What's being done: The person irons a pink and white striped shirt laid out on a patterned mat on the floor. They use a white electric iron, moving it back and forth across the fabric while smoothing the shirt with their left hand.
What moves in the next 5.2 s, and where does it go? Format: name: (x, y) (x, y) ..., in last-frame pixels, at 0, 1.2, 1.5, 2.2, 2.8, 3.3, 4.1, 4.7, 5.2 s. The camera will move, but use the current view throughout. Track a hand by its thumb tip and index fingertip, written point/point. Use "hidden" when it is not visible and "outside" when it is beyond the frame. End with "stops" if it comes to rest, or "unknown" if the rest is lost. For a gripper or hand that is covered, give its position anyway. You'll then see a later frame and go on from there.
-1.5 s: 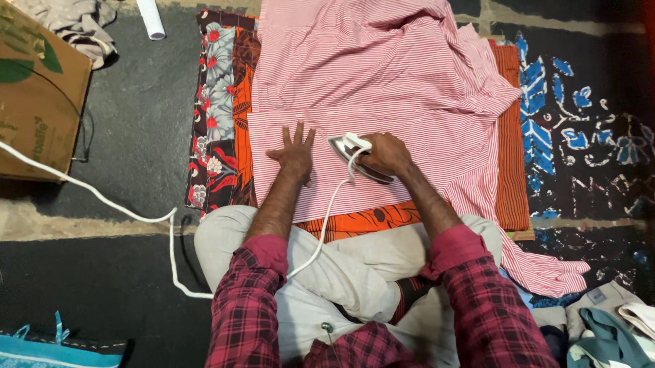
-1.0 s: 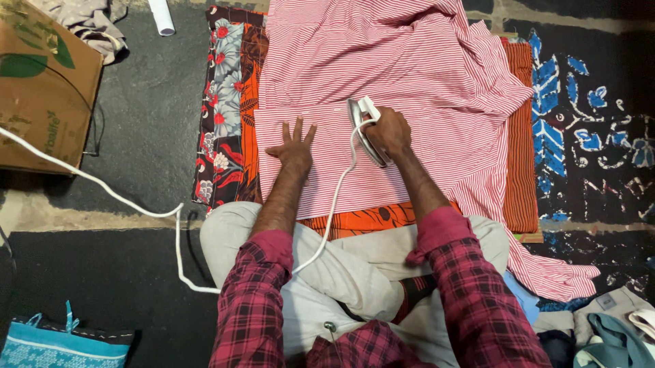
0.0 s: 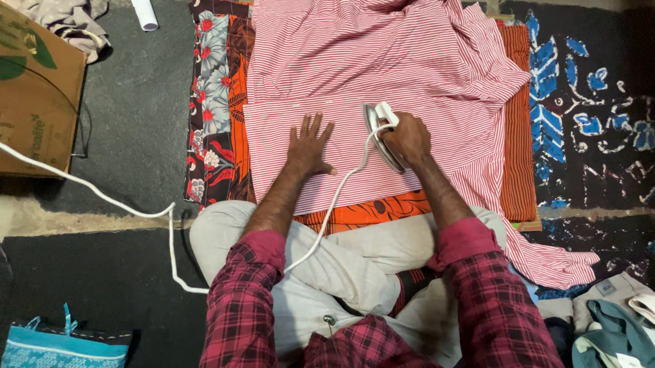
white electric iron: (386, 136) (372, 159) (368, 143) (382, 127) (446, 130) (434, 136) (441, 134) (459, 141) (459, 134)
left hand: (335, 176)/(333, 120) (313, 185)/(324, 123) (314, 185)/(324, 123) (314, 182)/(325, 119) stops
right hand: (379, 129)/(384, 125) (366, 160)/(369, 151) (360, 141)/(364, 134) (376, 117)/(383, 116) (444, 114)/(444, 119) (429, 128)/(435, 128) (435, 125)/(440, 124) (454, 132)/(459, 130) (458, 119)/(462, 123)

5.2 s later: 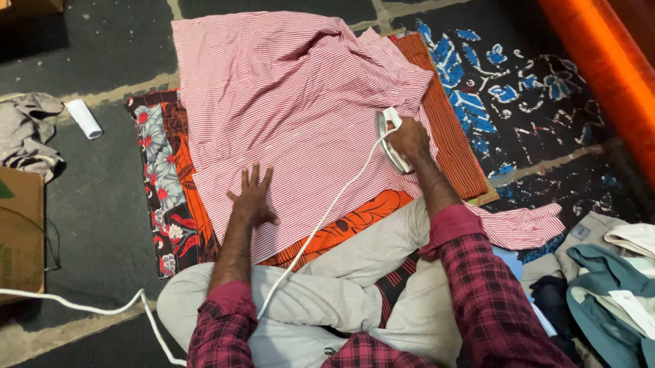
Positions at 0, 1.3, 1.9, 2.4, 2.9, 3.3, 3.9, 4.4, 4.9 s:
white electric iron: (395, 139) (407, 139) (415, 148) (416, 145) (405, 148) (405, 149) (401, 145) (406, 146) (413, 150)
left hand: (280, 226)/(271, 165) (277, 226)/(268, 166) (312, 168)/(301, 147) (400, 99)/(381, 104) (396, 85)/(388, 91) (378, 95)/(369, 105) (371, 105)/(362, 96) (271, 253)/(256, 220) (285, 329)/(279, 314)
right hand: (388, 127)/(394, 129) (403, 125)/(408, 125) (409, 135)/(413, 138) (406, 135)/(409, 136) (397, 142)/(400, 135) (397, 142)/(401, 136) (393, 143)/(398, 133) (398, 134)/(403, 133) (408, 138)/(412, 137)

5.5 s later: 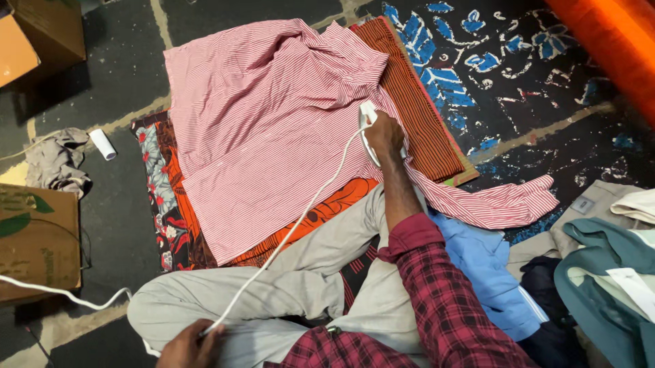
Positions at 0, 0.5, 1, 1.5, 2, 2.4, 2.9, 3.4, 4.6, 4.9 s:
white electric iron: (377, 133) (360, 150) (359, 149) (340, 154) (317, 159) (336, 141) (336, 155) (332, 153) (326, 143) (323, 154)
left hand: (223, 330)/(216, 325) (228, 353)/(225, 344) (239, 227)/(223, 203) (256, 233)/(233, 198) (260, 227)/(236, 188) (258, 228)/(236, 190) (260, 230)/(237, 192) (262, 232)/(239, 192) stops
right hand: (367, 126)/(373, 123) (350, 147)/(351, 143) (348, 141)/(353, 139) (332, 157)/(335, 146) (306, 158)/(309, 155) (326, 140)/(332, 136) (327, 155)/(332, 151) (323, 155)/(330, 150) (318, 142)/(321, 135) (315, 155)/(321, 148)

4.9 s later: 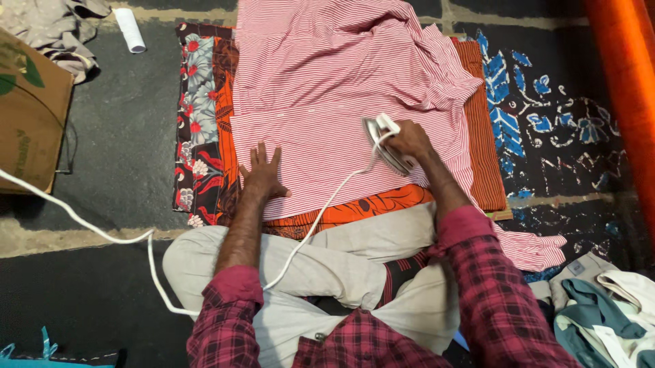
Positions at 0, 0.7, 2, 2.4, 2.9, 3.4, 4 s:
white electric iron: (388, 144) (391, 161) (386, 174) (378, 176) (370, 181) stops
pink and white striped shirt: (350, 98) (350, 98) (339, 116) (337, 117) (354, 115) (344, 113) (334, 115)
left hand: (290, 198)/(278, 145) (299, 187)/(286, 152) (258, 215)/(240, 220) (254, 219)/(239, 210) (257, 219)/(247, 213) (246, 215)/(237, 205) (254, 220)/(245, 219)
right hand: (381, 141)/(386, 136) (379, 163)/(398, 161) (383, 184)/(389, 168) (374, 187)/(382, 171) (363, 191)/(375, 178) (370, 181)/(376, 169) (364, 188)/(374, 171)

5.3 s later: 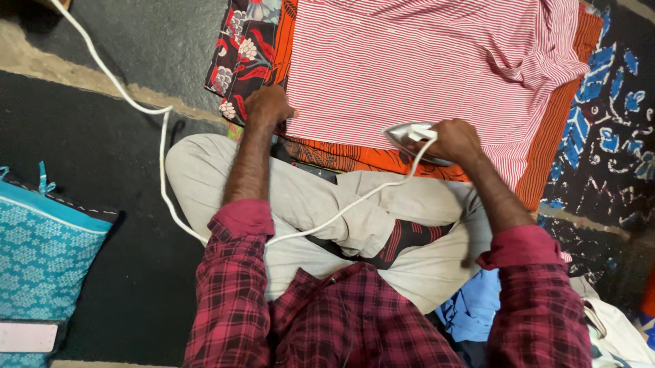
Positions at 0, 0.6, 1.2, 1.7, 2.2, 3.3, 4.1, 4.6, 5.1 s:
white electric iron: (422, 142) (398, 134) (353, 126) (421, 136) (416, 133) (346, 116) (447, 139) (418, 121) (374, 102)
pink and white striped shirt: (424, 45) (442, 41) stops
left hand: (298, 115)/(280, 102) (308, 124)/(312, 61) (294, 132)/(306, 65) (286, 119)/(305, 63) (312, 133)/(314, 59) (295, 132)/(304, 62) (328, 128)/(323, 60) (342, 134)/(335, 68) (340, 136)/(323, 63)
right hand: (411, 148)/(434, 140) (388, 141)/(409, 131) (348, 128)/(365, 124) (409, 139)/(432, 130) (405, 134)/(429, 129) (342, 121)/(360, 117) (433, 143)/(459, 138) (406, 124)/(429, 117) (362, 101)/(379, 98)

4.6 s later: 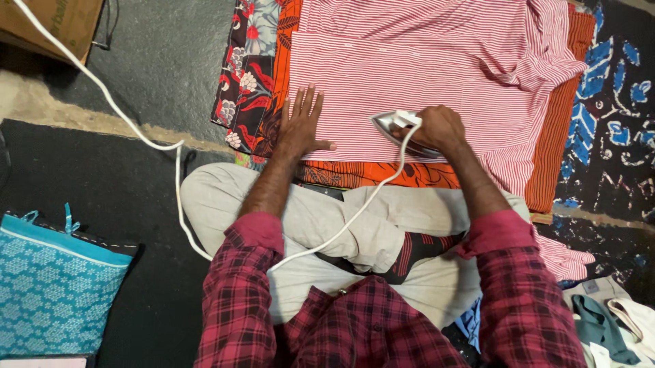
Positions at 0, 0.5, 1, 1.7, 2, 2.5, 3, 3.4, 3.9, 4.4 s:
white electric iron: (407, 133) (360, 119) (403, 127) (413, 125) (384, 113) (342, 102) (328, 102) (335, 115) (344, 132) (422, 136)
left hand: (334, 152)/(321, 91) (332, 154)/(309, 87) (330, 155)/(309, 90) (332, 155)/(310, 91) (333, 153)/(305, 89) (327, 150)/(289, 90) (328, 151)/(287, 91) (322, 151)/(292, 85) (317, 154)/(303, 86) (316, 156)/(303, 85)
right hand: (395, 137)/(418, 128) (348, 120)/(365, 115) (388, 129)/(413, 127) (399, 125)/(423, 122) (372, 114)/(393, 110) (329, 101)/(353, 96) (319, 105)/(341, 92) (324, 118)/(347, 112) (338, 132)/(355, 127) (410, 138)/(434, 131)

